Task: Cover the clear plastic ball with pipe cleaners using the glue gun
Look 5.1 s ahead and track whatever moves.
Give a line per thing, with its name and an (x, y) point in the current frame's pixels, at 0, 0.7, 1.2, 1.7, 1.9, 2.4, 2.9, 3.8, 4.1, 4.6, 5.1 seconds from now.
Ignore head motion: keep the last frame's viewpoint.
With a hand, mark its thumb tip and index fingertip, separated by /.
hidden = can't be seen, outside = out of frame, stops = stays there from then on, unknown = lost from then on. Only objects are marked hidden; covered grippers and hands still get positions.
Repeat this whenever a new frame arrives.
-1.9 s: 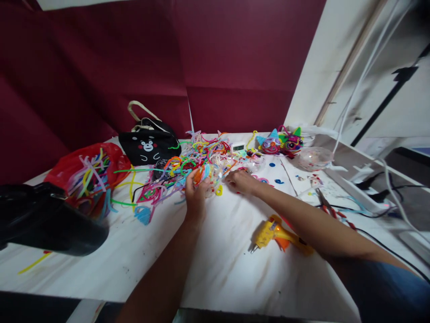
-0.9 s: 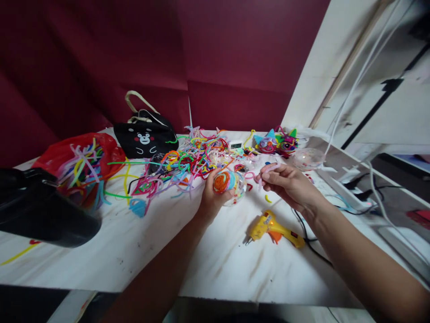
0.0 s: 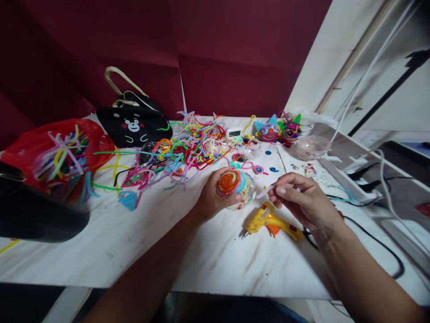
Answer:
clear plastic ball with orange and blue pipe cleaner coils: (236, 187) (231, 181) (227, 179) (225, 177) (225, 177) (226, 178) stops
yellow hot glue gun: (267, 217) (267, 217) (266, 217) (273, 211) (281, 195) (285, 172) (288, 186) (288, 202) stops
short pale pink pipe cleaner: (267, 190) (255, 197) hidden hidden hidden hidden hidden hidden hidden hidden hidden
left hand: (241, 197)/(233, 171) (236, 191)/(226, 166) (234, 185)/(222, 163) (232, 184)/(220, 163) (231, 184)/(219, 163) (232, 186)/(219, 163) (233, 187)/(222, 164) stops
right hand: (275, 191)/(278, 188) (260, 196)/(256, 196) (282, 228)/(281, 224) (295, 225)/(286, 216) (305, 212)/(293, 196) (282, 192)/(290, 178) (278, 201)/(282, 195) (280, 215)/(274, 198) stops

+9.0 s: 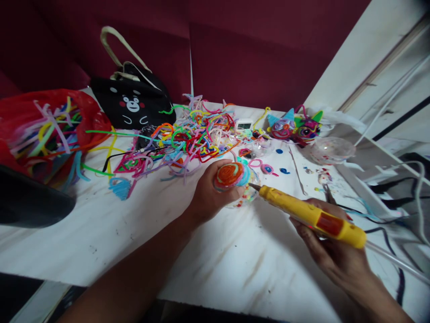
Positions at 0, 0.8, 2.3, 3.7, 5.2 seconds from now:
clear plastic ball with orange and blue pipe cleaner coils: (235, 181) (237, 183) (238, 183) (239, 186) (222, 169)
yellow hot glue gun: (310, 216) (312, 215) (314, 212) (323, 223) (305, 195)
left hand: (244, 189)/(234, 167) (245, 191)/(236, 169) (246, 192)/(239, 170) (245, 198)/(239, 168) (227, 176)/(219, 155)
right hand: (296, 225)/(295, 209) (298, 226)/(298, 209) (299, 223)/(298, 207) (303, 228)/(304, 214) (289, 219)/(297, 228)

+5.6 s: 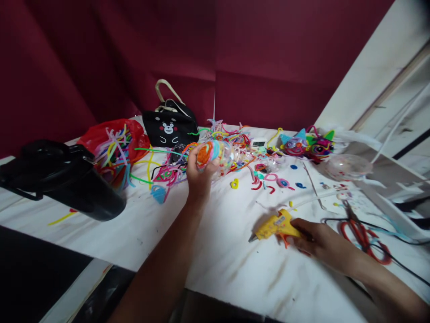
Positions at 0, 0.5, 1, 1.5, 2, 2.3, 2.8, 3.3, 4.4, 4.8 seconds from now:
clear plastic ball with orange and blue pipe cleaner coils: (214, 157) (198, 149) (192, 150) (196, 152) (223, 163) (240, 175) (249, 184) (251, 187) stops
short light blue pipe cleaner: hidden hidden hidden (214, 157) (251, 155) (276, 171) (275, 189) (271, 187) (267, 187) (267, 188)
left hand: (217, 159)/(204, 146) (198, 153)/(185, 139) (189, 152)/(179, 138) (192, 151)/(182, 139) (226, 165)/(218, 149) (245, 181)/(237, 160) (256, 194)/(248, 169) (257, 197)/(251, 172) stops
right hand: (287, 236)/(289, 239) (219, 193)/(216, 189) (193, 196)/(190, 187) (209, 159)/(209, 155) (252, 154)/(251, 155) (279, 176)/(277, 178) (281, 191)/(282, 197) (273, 195)/(278, 198) (266, 194)/(271, 200) (267, 195)/(269, 200)

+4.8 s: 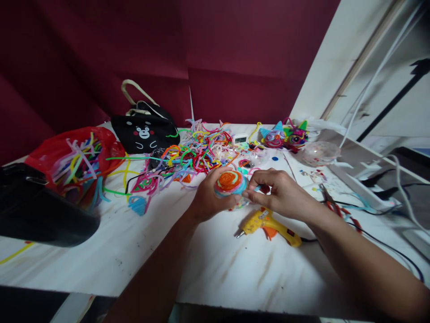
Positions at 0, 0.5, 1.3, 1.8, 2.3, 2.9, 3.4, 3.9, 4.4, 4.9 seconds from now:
clear plastic ball with orange and blue pipe cleaner coils: (232, 187) (230, 187) (235, 190) (238, 195) (244, 203) (247, 203) (247, 204) (246, 203) (250, 199) (247, 197)
short light blue pipe cleaner: (246, 185) (244, 184) (249, 185) (256, 190) (268, 195) stops
left hand: (239, 197)/(232, 172) (234, 197)/(232, 172) (239, 202)/(233, 171) (244, 211)/(240, 173) (248, 221)/(246, 176) (249, 222)/(247, 181) (248, 220)/(247, 184) (253, 224)/(246, 178) (255, 216)/(249, 183) (250, 211)/(247, 184)
right hand: (247, 192)/(250, 197) (243, 194)/(248, 194) (250, 190)/(254, 189) (253, 203)/(258, 195) (261, 208)/(264, 187) (260, 209)/(258, 192) (261, 213)/(260, 192) (261, 207)/(261, 186) (263, 202)/(266, 184) (261, 206)/(263, 186)

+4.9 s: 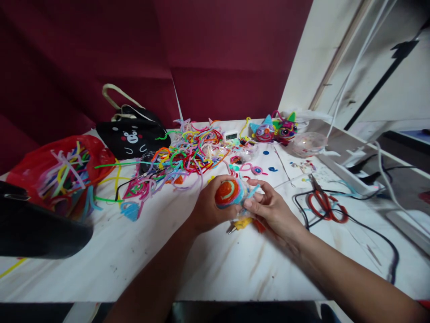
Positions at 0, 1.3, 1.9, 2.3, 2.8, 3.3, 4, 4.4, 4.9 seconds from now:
clear plastic ball with orange and blue pipe cleaner coils: (233, 196) (219, 183) (216, 181) (222, 185) (227, 189) stops
yellow hot glue gun: (247, 222) (262, 207) (288, 181) (288, 182) (292, 195) (292, 202) (293, 203) (294, 202) (290, 205)
short light blue pipe cleaner: (253, 192) (233, 173) (231, 171) (238, 178) (244, 182) (246, 184) (244, 181) stops
left hand: (237, 208)/(234, 182) (221, 189)/(215, 169) (219, 187)/(212, 168) (225, 192)/(218, 171) (229, 196)/(224, 173) stops
right hand: (244, 204)/(250, 183) (278, 214)/(270, 208) (281, 199)/(288, 188) (279, 201)/(293, 186) (280, 209)/(290, 195) (282, 215)/(284, 205) (285, 215)/(287, 204) (286, 215)/(288, 203) (285, 216)/(285, 208)

